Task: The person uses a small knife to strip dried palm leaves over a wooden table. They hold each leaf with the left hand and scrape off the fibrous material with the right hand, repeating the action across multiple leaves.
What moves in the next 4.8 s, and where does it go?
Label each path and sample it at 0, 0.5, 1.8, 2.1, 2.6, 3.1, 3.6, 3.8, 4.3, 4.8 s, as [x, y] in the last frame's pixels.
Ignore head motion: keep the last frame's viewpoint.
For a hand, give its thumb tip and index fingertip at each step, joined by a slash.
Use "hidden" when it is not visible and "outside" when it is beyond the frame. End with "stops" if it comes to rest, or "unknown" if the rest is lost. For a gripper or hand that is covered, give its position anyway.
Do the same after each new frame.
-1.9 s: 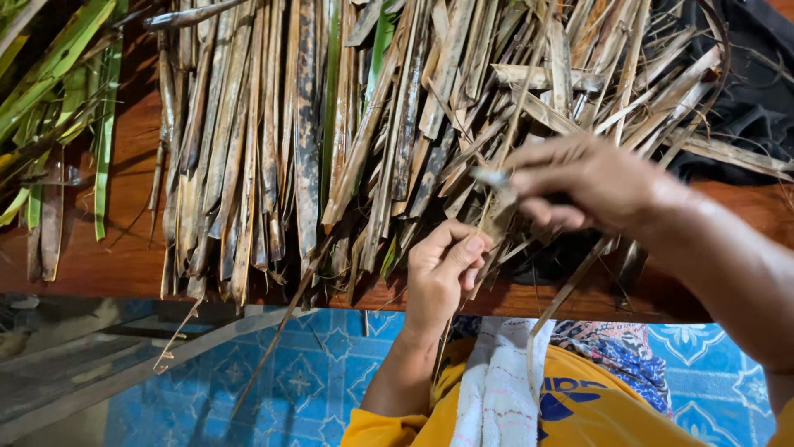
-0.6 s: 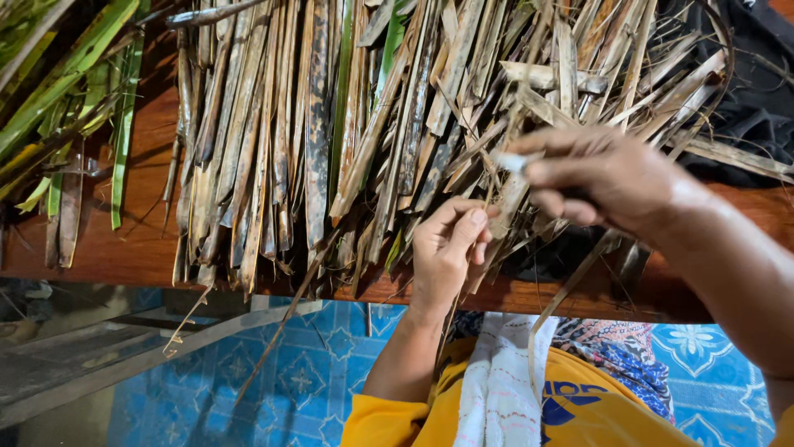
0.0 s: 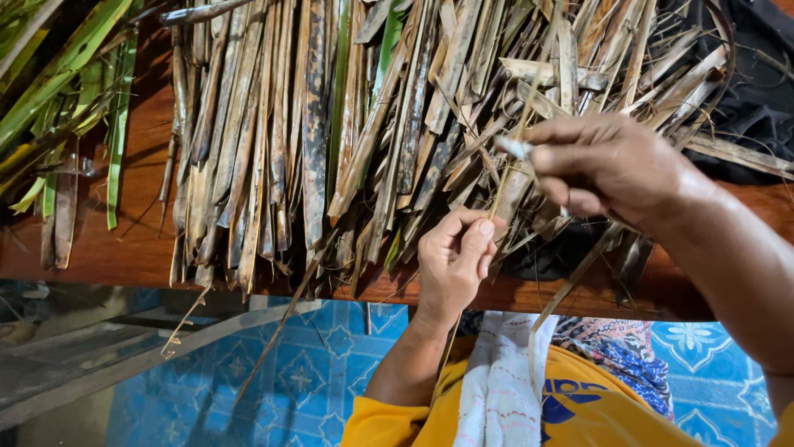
small knife: [520, 150] [540, 122] [544, 106] [514, 154] [523, 140] [530, 116] [510, 160] [482, 219] [566, 102] [545, 112]
thin palm leaf midrib: [494, 211] [500, 230] [486, 228] [471, 210] [494, 217] [490, 218] [467, 213] [461, 248] [475, 222] [488, 227]
left hand: [486, 224]/[496, 230] [488, 243]/[505, 248] [475, 240]/[488, 253] [464, 223]/[480, 234] [487, 225]/[495, 241] [480, 234]/[490, 248] [457, 226]/[469, 243] [468, 231]/[475, 245] [468, 234]/[472, 255] [485, 241]/[499, 260]
right hand: [532, 165]/[509, 168] [552, 134]/[559, 149] [565, 104]/[552, 117] [532, 163]/[509, 165] [540, 149]/[544, 172] [542, 132]/[537, 154] [527, 169]/[503, 173] [498, 222]/[476, 228] [584, 116]/[550, 116] [550, 130]/[561, 157]

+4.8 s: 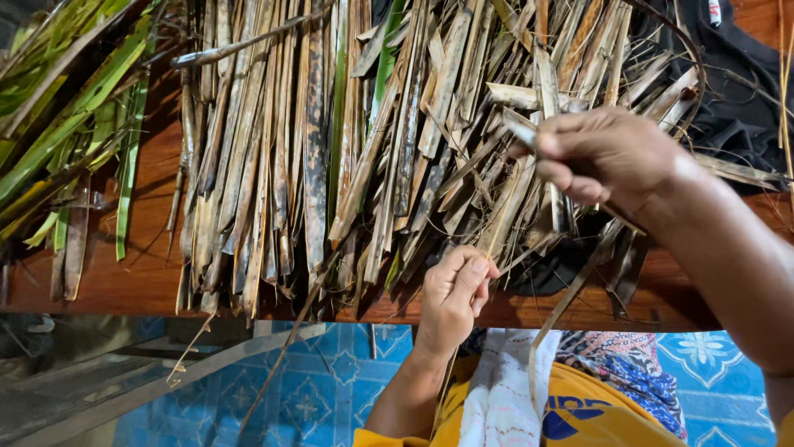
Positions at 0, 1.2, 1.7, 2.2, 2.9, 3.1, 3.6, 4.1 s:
small knife: [527, 135] [481, 221] [474, 247] [492, 206] [497, 176] [491, 200] [510, 151] [479, 199]
thin palm leaf midrib: [481, 245] [477, 243] [474, 233] [476, 242] [476, 248] [474, 238] [476, 259] [471, 224]
left hand: [479, 258]/[494, 276] [467, 257]/[483, 264] [465, 249]/[475, 234] [469, 254]/[483, 261] [470, 262]/[483, 263] [466, 254]/[476, 252] [465, 278]/[477, 273] [466, 239]/[475, 244]
right hand: [533, 152]/[545, 176] [505, 217]/[495, 228] [495, 245]/[456, 238] [514, 206]/[487, 210] [516, 184]/[515, 203] [507, 209]/[474, 198] [521, 162]/[510, 161] [493, 198]/[477, 208]

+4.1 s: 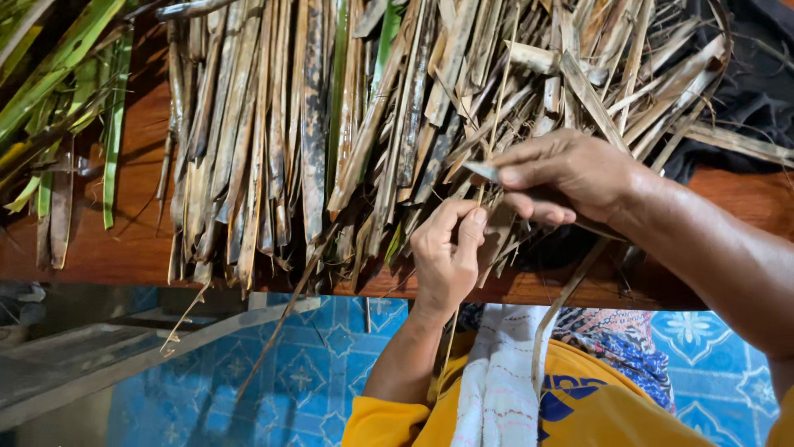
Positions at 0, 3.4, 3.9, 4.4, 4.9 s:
small knife: [490, 173] hidden hidden outside [682, 223]
pile of dried leaf scraps: [573, 84] [573, 84] [573, 84] [559, 107] [537, 69]
left hand: [476, 214]/[484, 221] [510, 191]/[514, 186] [506, 195]/[511, 186] [550, 250]/[596, 219] [487, 175]/[516, 171]

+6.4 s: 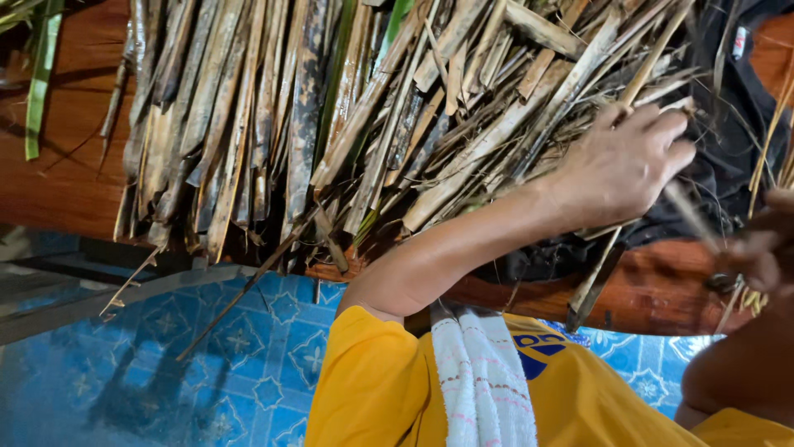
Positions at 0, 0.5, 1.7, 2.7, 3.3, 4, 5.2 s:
small knife: hidden hidden [617, 180] [568, 145] [597, 150] [632, 122] [606, 124]
pile of dried leaf scraps: [546, 106] [559, 90] [551, 42] stops
long tan dried palm leaf: hidden hidden [314, 36] outside [623, 41] [650, 18] [588, 31]
left hand: [683, 163]/[671, 168] [556, 47]/[542, 5] [358, 85]/[353, 86] [319, 51]/[316, 49] [499, 121]/[494, 120] [565, 118]/[575, 126] [565, 129]/[548, 125]
right hand: [758, 247]/[766, 194] [757, 243]/[705, 198] [596, 139]/[568, 147] [551, 116]/[532, 118] [577, 117]/[561, 79] [611, 76]/[605, 76] [562, 104]/[552, 77]

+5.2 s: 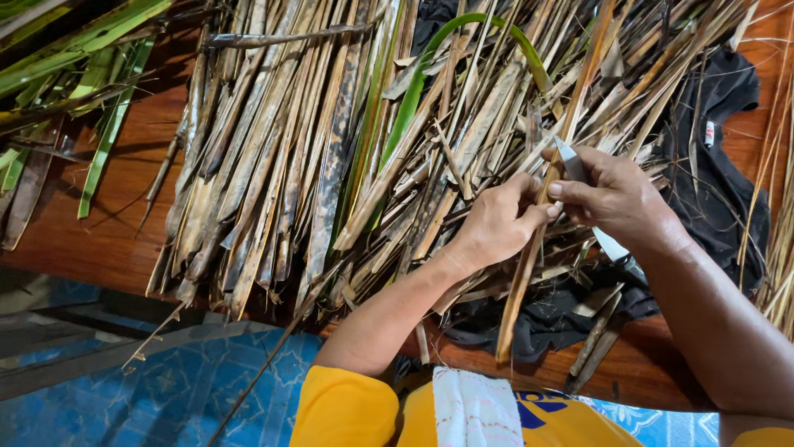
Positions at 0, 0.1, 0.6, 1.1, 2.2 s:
long tan dried palm leaf: [567, 130] [563, 130] [538, 137] [534, 134] [583, 131]
left hand: [555, 209]/[539, 204] [554, 207]/[543, 203] [549, 188]/[540, 189] [542, 191]/[534, 192] [539, 189]/[540, 193]
right hand: [550, 187]/[540, 165] [550, 184]/[544, 172] [543, 188]/[536, 175] [560, 173]/[539, 163] [562, 176]/[563, 189]

